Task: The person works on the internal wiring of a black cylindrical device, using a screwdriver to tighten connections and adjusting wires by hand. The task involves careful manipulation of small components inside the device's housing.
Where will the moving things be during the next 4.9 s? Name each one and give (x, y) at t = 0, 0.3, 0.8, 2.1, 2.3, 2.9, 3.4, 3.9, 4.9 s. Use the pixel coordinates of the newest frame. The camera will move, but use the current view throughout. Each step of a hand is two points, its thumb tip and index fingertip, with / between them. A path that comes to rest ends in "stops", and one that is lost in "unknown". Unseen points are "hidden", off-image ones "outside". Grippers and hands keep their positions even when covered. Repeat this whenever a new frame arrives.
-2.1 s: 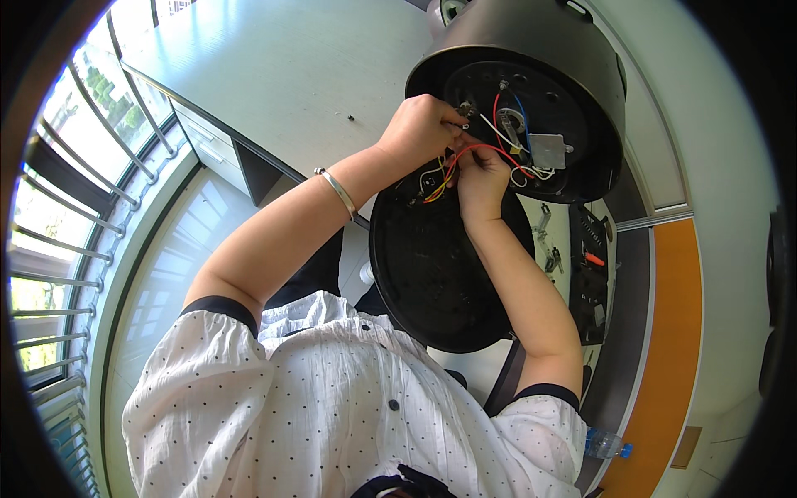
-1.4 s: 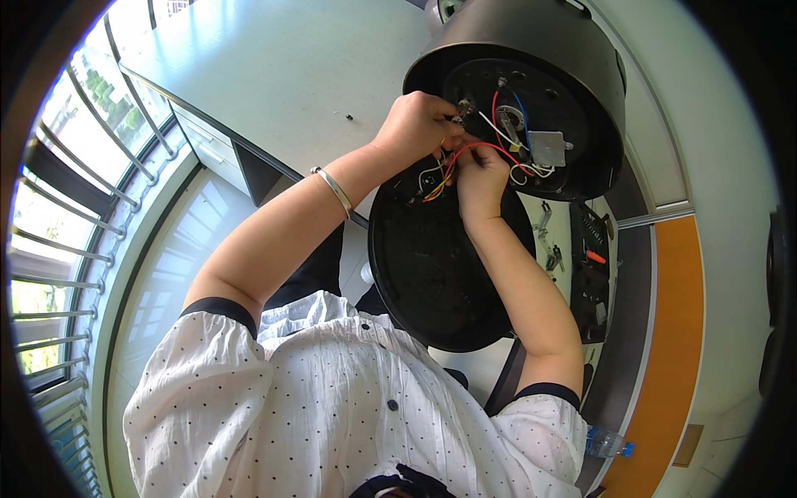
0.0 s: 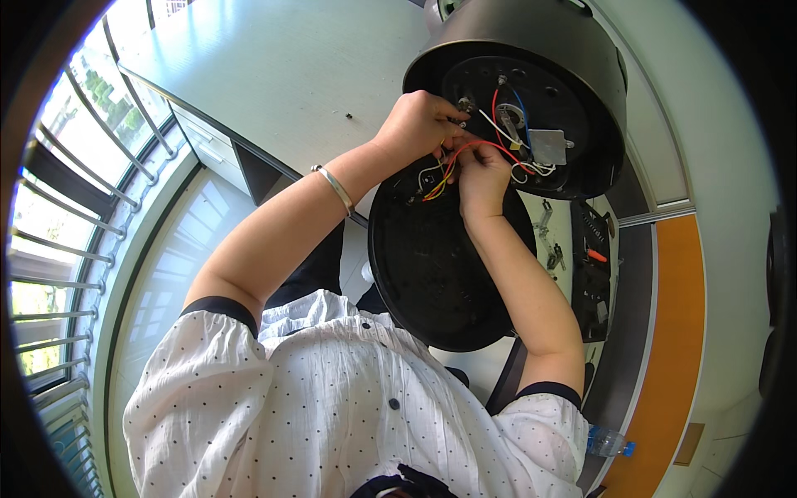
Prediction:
small dark screw: (349, 116) (349, 116) (349, 116) (349, 116) (349, 116) (349, 116) (349, 116) (389, 115) (485, 123)
right hand: (460, 141)/(451, 135) (461, 142)/(451, 133) (460, 139)/(452, 133) (457, 138)/(451, 134) (456, 141)/(451, 136) (466, 181)/(470, 170) (387, 155)/(386, 144) (356, 111)/(353, 112) (487, 134)/(492, 124)

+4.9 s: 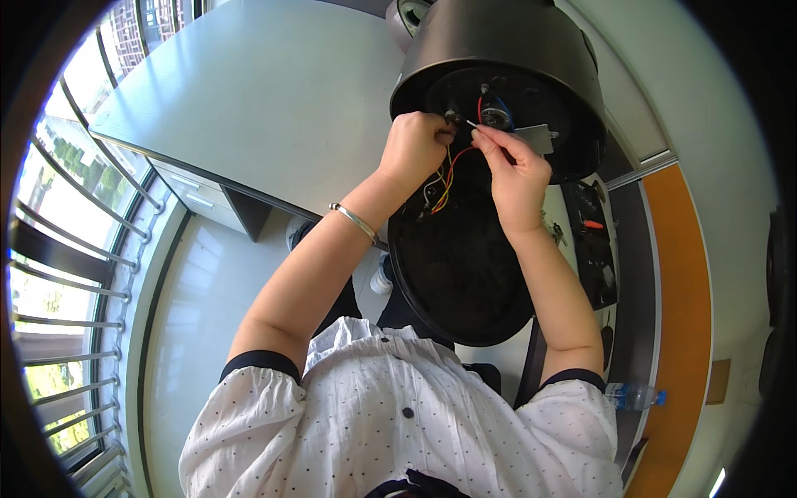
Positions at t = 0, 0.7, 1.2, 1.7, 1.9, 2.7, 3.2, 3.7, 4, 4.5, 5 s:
small dark screw: (473, 129) (456, 137) (459, 133) (457, 134) (455, 135) hidden hidden hidden hidden hidden hidden
right hand: (477, 139)/(480, 128) (462, 146)/(464, 136) (461, 141)/(463, 133) (463, 140)/(466, 132) (462, 139)/(466, 132) (462, 140)/(464, 134) (461, 140)/(462, 134) (457, 141)/(462, 140) (459, 142)/(462, 138) (461, 141)/(460, 135) (458, 144)/(454, 138)

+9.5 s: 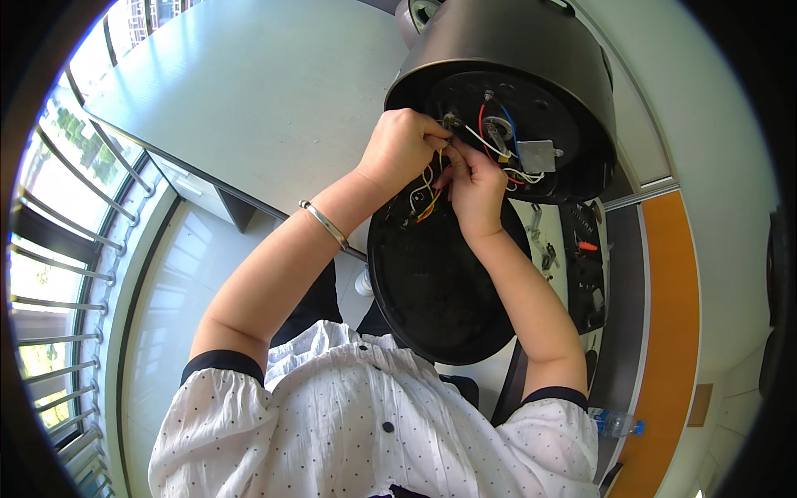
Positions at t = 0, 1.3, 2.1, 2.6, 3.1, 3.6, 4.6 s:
bunch of yellow, red and white wires: (431, 189) (431, 185) (429, 183) (429, 184) (425, 180) (417, 175) (397, 170)
left hand: (439, 141)/(444, 133) (439, 138)/(443, 132) (436, 139)/(441, 133) (434, 137)/(441, 132) (430, 136)/(436, 130) (422, 132)/(426, 125) (406, 124)/(407, 113)
right hand: (447, 149)/(446, 139) (447, 149)/(444, 140) (445, 148)/(441, 139) (445, 150)/(442, 138) (502, 215)/(506, 198) (552, 291)/(554, 292) (581, 369)/(583, 370)

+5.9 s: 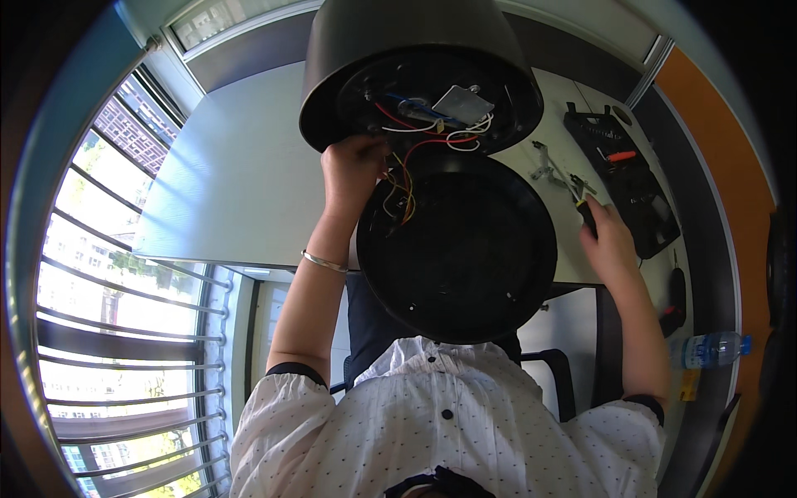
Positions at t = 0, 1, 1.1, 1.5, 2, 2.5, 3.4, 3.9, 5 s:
black and yellow screwdriver: (584, 209) (461, 228) (461, 227) (459, 225) (455, 226) (442, 224) (439, 226) (444, 229) (449, 229)
right hand: (588, 228)/(589, 195) (465, 246)/(469, 221) (464, 245)/(469, 221) (463, 242)/(466, 219) (457, 241)/(458, 224) (445, 235)/(442, 243) (446, 226)/(431, 219) (440, 238)/(434, 214) (446, 242)/(441, 219)

